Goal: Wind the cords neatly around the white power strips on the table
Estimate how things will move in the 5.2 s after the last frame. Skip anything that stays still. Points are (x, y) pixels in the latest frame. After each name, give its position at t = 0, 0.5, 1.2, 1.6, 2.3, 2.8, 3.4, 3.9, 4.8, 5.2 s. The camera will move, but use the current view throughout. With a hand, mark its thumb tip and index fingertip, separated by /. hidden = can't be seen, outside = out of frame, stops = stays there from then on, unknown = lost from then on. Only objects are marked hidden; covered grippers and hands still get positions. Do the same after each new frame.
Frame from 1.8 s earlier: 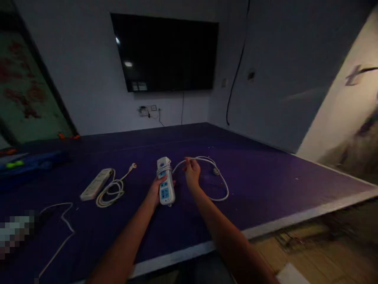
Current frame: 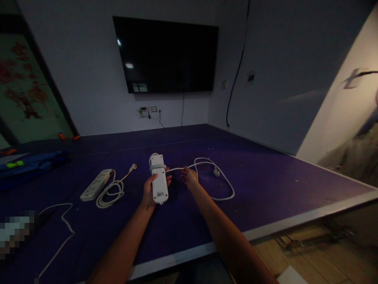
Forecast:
white power strip with blue sockets and cord: (159, 179) (161, 180) (164, 182) (165, 183) (165, 183) (166, 183) (166, 183) (163, 180) (167, 180) (164, 180)
left hand: (158, 176)/(162, 168) (161, 176)/(167, 171) (161, 173)/(167, 174) (170, 179)/(167, 174) (166, 180)/(170, 174) unknown
right hand: (185, 165)/(184, 170) (169, 170)/(169, 176) (174, 167)/(173, 172) (176, 165)/(175, 171) (188, 161)/(187, 163) (176, 166)/(175, 172) (179, 164)/(177, 167) (191, 160)/(187, 165) (182, 161)/(180, 167) (188, 158)/(182, 163)

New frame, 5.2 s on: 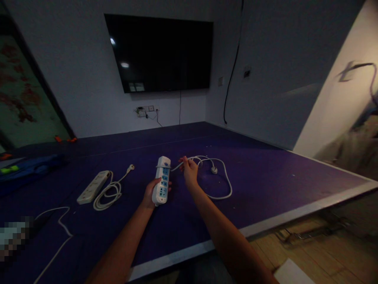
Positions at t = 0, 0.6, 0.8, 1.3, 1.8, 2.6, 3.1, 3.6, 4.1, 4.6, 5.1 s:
white power strip with blue sockets and cord: (162, 180) (159, 178) (159, 178) (166, 182) (166, 184) (157, 180) (166, 180) (159, 178) (159, 178) (152, 176) (148, 177)
left hand: (162, 179)/(166, 176) (156, 178)/(163, 172) (156, 178)/(163, 174) (163, 175)/(169, 175) (170, 178)/(168, 172) (156, 178)/(164, 169) (159, 174)/(171, 174) (158, 179)/(164, 170) (156, 180)/(165, 170) (150, 176)/(155, 168) (147, 176)/(151, 170)
right hand: (185, 157)/(180, 162) (177, 161)/(174, 166) (169, 167)/(169, 169) (175, 164)/(175, 168) (175, 164)/(175, 168) (170, 168)/(170, 172) (184, 158)/(182, 165) (190, 157)/(186, 162) (178, 165)/(177, 168) (175, 165)/(176, 170) (184, 159)/(181, 163)

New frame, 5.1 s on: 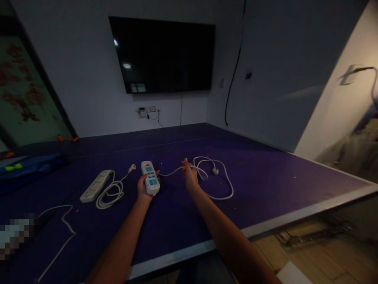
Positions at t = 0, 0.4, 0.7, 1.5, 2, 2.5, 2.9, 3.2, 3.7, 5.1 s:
white power strip with blue sockets and cord: (150, 177) (150, 178) (151, 178) (154, 176) (156, 176) (162, 189) (152, 173) (154, 176) (156, 181) (161, 184)
left hand: (149, 176)/(152, 170) (150, 176)/(152, 171) (150, 176)/(153, 171) (152, 172)/(156, 170) (155, 173)/(161, 169) (162, 192)/(170, 186) (157, 182)/(158, 169) (156, 185)/(161, 175) (155, 190)/(162, 178) (166, 139)/(166, 125)
right hand: (186, 159)/(182, 164) (192, 160)/(185, 164) (192, 160)/(186, 165) (173, 183)/(177, 183) (205, 182)/(200, 174) (221, 122)/(219, 123) (229, 117)/(228, 115) (231, 119)/(234, 113) (227, 118)/(230, 111) (189, 130)/(187, 118)

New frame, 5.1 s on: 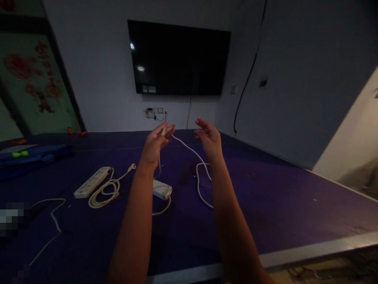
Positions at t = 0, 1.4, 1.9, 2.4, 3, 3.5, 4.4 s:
left hand: (169, 139)/(171, 124) (169, 132)/(157, 115) (123, 123)/(98, 106) (105, 134)/(87, 127) (86, 135)/(71, 134) (78, 138)/(56, 136) (59, 136)/(38, 130)
right hand: (195, 132)/(195, 119) (187, 165)/(181, 154) (188, 174)/(186, 169) (190, 172)/(189, 169) (183, 156)/(183, 156) (164, 151)/(163, 151) (159, 194)/(151, 184)

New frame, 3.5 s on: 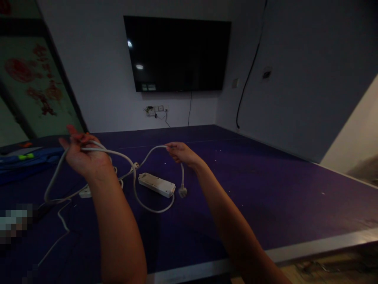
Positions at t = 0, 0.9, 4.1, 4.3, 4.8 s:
white power strip with blue sockets and cord: (157, 185) (157, 182) (237, 168) (241, 169) (245, 168)
left hand: (78, 138)/(57, 138) (58, 137)/(37, 132) (47, 159)/(58, 145) (49, 150)/(28, 147) unknown
right hand: (165, 149)/(165, 148) (162, 192)/(154, 182) (203, 170)/(205, 173) unknown

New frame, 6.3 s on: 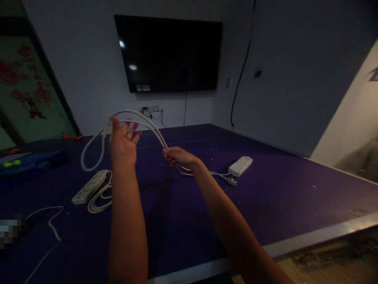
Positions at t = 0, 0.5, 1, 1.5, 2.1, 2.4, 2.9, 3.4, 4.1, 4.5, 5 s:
white power strip with blue sockets and cord: (240, 166) (240, 166) (239, 167) (226, 169) (213, 174) (212, 175) (209, 176) (209, 176) (199, 177) (198, 179) (194, 184)
left hand: (114, 117)/(124, 117) (167, 137)/(158, 139) (172, 135)/(166, 143) (133, 121)/(133, 135) (119, 125)/(132, 138) (131, 126)/(142, 138) (170, 131)/(169, 141) (184, 146)/(173, 143) (175, 138)/(165, 144) (172, 139)/(162, 144) (184, 146)/(169, 144)
right hand: (160, 152)/(166, 159) (167, 143)/(171, 152) (173, 143)/(171, 132) (186, 146)/(189, 155) (163, 153)/(173, 135) (171, 146)/(172, 150) (170, 151)/(173, 151) unknown

